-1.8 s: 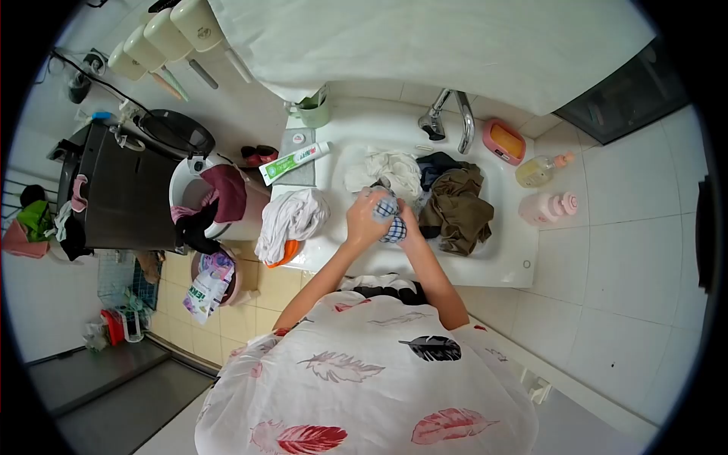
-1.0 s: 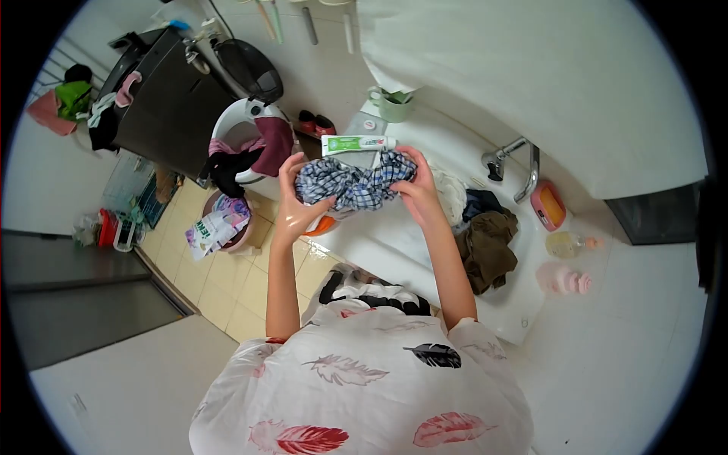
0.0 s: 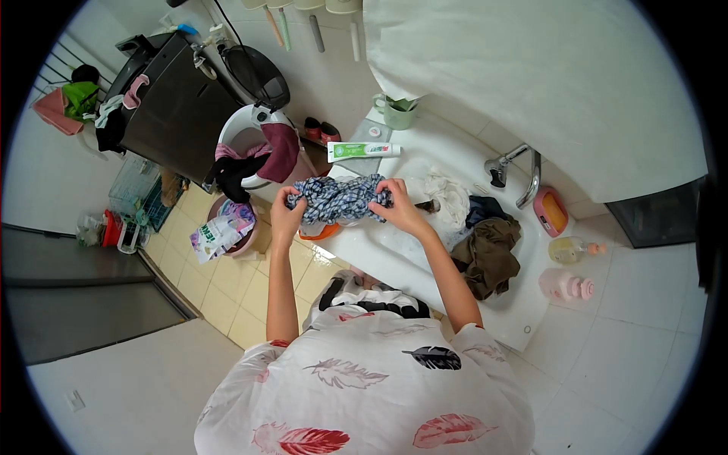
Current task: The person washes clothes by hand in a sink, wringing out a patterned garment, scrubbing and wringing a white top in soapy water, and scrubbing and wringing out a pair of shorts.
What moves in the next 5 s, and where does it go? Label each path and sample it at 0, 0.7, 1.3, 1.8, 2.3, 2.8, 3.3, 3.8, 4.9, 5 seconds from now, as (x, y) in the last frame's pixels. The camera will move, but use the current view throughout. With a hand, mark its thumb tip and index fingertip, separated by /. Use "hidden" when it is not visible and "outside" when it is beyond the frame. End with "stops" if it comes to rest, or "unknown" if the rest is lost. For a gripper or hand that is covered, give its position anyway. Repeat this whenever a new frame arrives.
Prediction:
white top with brown print: (444, 198) (444, 198) (444, 198) (444, 198) (435, 192) (437, 218) (442, 220) (441, 217) (435, 222) (431, 226)
left hand: (304, 198)/(297, 193) (295, 202)/(287, 189) (289, 204)/(280, 194) (347, 211)/(341, 188) (350, 207)/(342, 183) (411, 235)/(419, 223) (428, 240)/(438, 218) (422, 236)/(424, 224) (406, 219)/(416, 223) (408, 215)/(418, 220)
right hand: (372, 206)/(381, 192) (380, 201)/(377, 180) (399, 201)/(397, 188) (404, 207)/(402, 202) (434, 219)/(445, 197) (421, 247)/(435, 236) (444, 243)/(451, 233) (432, 239)/(450, 217) (434, 239)/(444, 227) (425, 239)/(438, 226)

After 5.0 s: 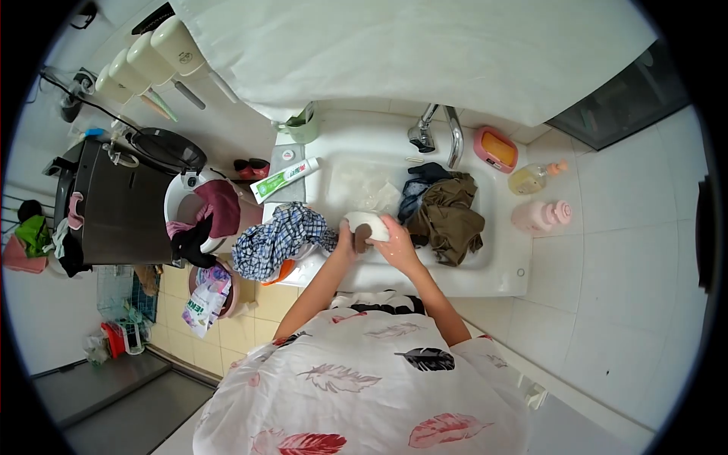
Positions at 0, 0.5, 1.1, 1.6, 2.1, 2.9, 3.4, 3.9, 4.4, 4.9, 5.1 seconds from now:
white top with brown print: (366, 227) (356, 231) (374, 219) (366, 210) (371, 206) (379, 216) (370, 225) (365, 217) (378, 224) (373, 207) (375, 218)
left hand: (351, 219)/(363, 219) (360, 218)/(368, 218) (355, 216)/(364, 213) (364, 236)/(343, 224) (357, 207)/(369, 215) (356, 206)/(364, 207) (368, 233)/(363, 220) (344, 219)/(359, 216) (365, 210)/(379, 216) (360, 229)/(351, 220) (357, 235)/(349, 224)
right hand: (368, 240)/(376, 222) (336, 255)/(334, 233) (389, 200)/(398, 189) (384, 221)/(385, 205) (376, 220)/(386, 218) (395, 206)/(404, 209) (359, 207)/(367, 187) (341, 236)/(351, 232) (379, 195)/(388, 198) (366, 214)/(368, 196) (379, 206)/(392, 187)

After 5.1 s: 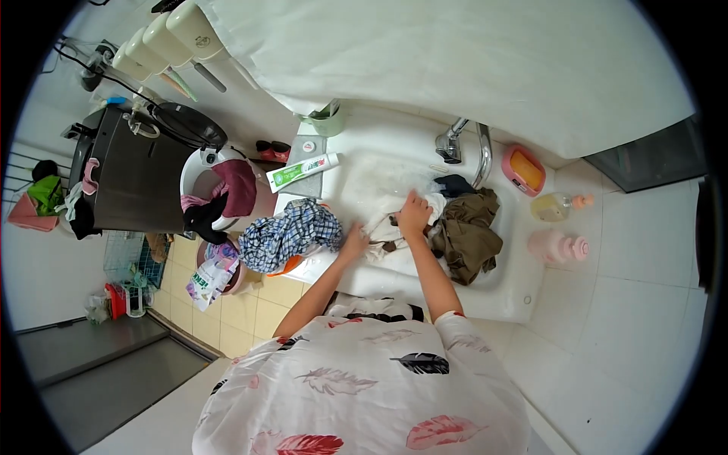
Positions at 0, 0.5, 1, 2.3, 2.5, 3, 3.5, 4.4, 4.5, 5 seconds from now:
white top with brown print: (389, 225) (387, 224) (390, 225) (390, 221) (390, 218) (387, 224) (382, 231) (433, 228) (436, 230) (439, 239)
left hand: (369, 237)/(362, 225) (364, 232)/(353, 218) (369, 228)/(355, 220) (368, 227)/(360, 224) (368, 226)/(359, 221) (364, 223)/(375, 227) (366, 229)/(366, 226) (377, 208)/(376, 203) (380, 218)/(379, 214) (400, 236)/(399, 227)
right hand: (396, 210)/(412, 194) (395, 227)/(399, 213) (399, 230)/(404, 213) (401, 232)/(404, 218) (401, 227)/(406, 214) (370, 229)/(376, 230) (401, 211)/(409, 215) (497, 223)/(495, 217) (505, 225)/(504, 219) (461, 253)/(476, 229)

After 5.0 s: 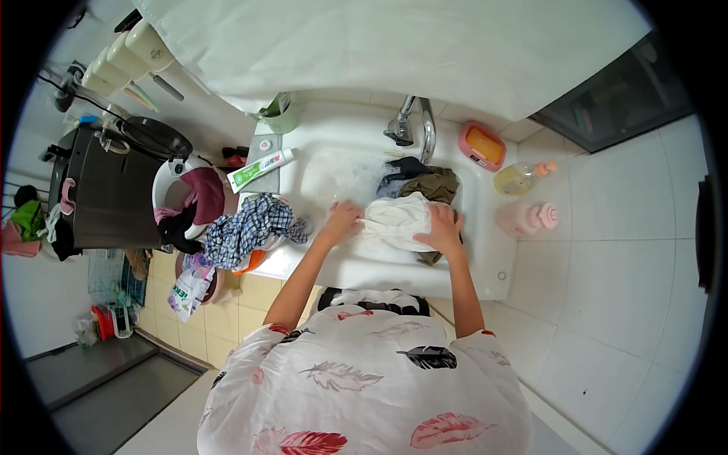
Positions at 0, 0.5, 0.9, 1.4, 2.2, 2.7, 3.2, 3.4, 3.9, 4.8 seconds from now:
white top with brown print: (398, 221) (390, 224) (386, 224) (371, 212) (357, 212) (361, 220) (354, 220) (357, 212) (352, 225) (350, 218)
left hand: (360, 223)/(357, 213) (345, 217)/(345, 213) (336, 194)/(339, 198) (303, 176)/(313, 178) (347, 224)/(339, 217) (335, 221)/(353, 218) (348, 222)/(335, 217) (350, 224)/(340, 214) (340, 221)/(352, 218) (347, 226)/(357, 224)
right hand: (422, 233)/(434, 207) (424, 228)/(428, 222) (440, 220)/(445, 218) (435, 194)/(439, 189) (363, 218)/(370, 205) (328, 233)/(336, 228) (369, 238)/(376, 214) (371, 230)/(372, 210) (330, 250)/(332, 234) (349, 225)/(357, 216)

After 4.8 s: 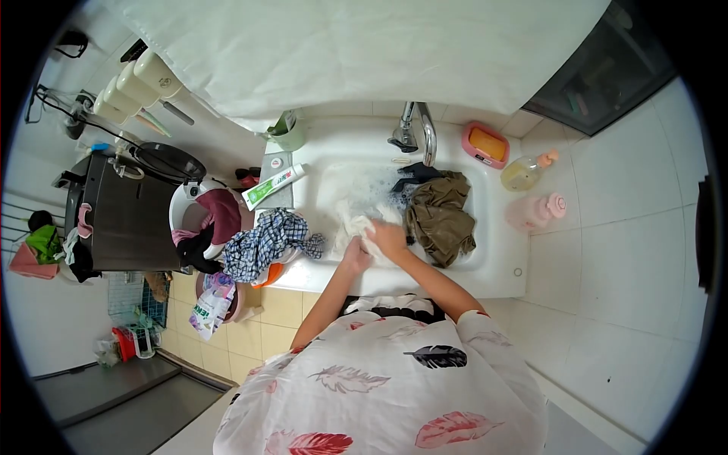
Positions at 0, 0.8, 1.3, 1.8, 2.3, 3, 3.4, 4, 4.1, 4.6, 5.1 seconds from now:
left hand: (361, 235)/(371, 232) (360, 236)/(368, 230) (360, 228)/(371, 223) (361, 228)/(373, 225) (363, 228)/(374, 227) (362, 230)/(373, 230) (362, 229)/(376, 230) (353, 227)/(352, 223) (358, 232)/(350, 222) (344, 226)/(354, 229) (340, 228)/(359, 224)
right hand: (362, 234)/(370, 224) (368, 237)/(377, 227) (366, 236)/(376, 227) (370, 237)/(380, 227) (368, 239)/(378, 228) (375, 224)/(385, 222) (344, 250)/(351, 241) (368, 236)/(377, 226) (371, 247)/(375, 231) (362, 239)/(364, 225) (344, 236)/(352, 225)

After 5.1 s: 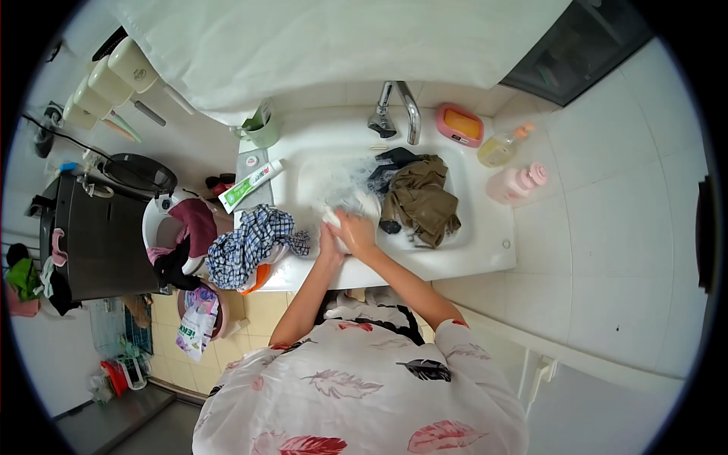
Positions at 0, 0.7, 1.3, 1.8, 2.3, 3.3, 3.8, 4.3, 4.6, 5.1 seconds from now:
white top with brown print: (347, 216) (346, 226) (351, 213) (345, 210) (348, 215) (358, 204) (353, 211) (356, 205) (360, 202) (354, 197)
left hand: (324, 221)/(342, 215) (316, 221)/(327, 221) (331, 210)/(346, 203) (335, 224)/(309, 219) (340, 230)/(335, 222) (333, 192)/(334, 181) (342, 231)/(338, 227) (349, 212)/(338, 209) (380, 233)/(369, 211) (353, 188)/(347, 179)
right hand: (331, 227)/(338, 215) (358, 219)/(358, 204) (346, 234)/(347, 215) (364, 231)/(358, 202) (361, 228)/(354, 216) (371, 185)/(377, 180) (354, 215)/(347, 210) (361, 192)/(364, 180) (360, 212)/(362, 194) (396, 208)/(393, 171)

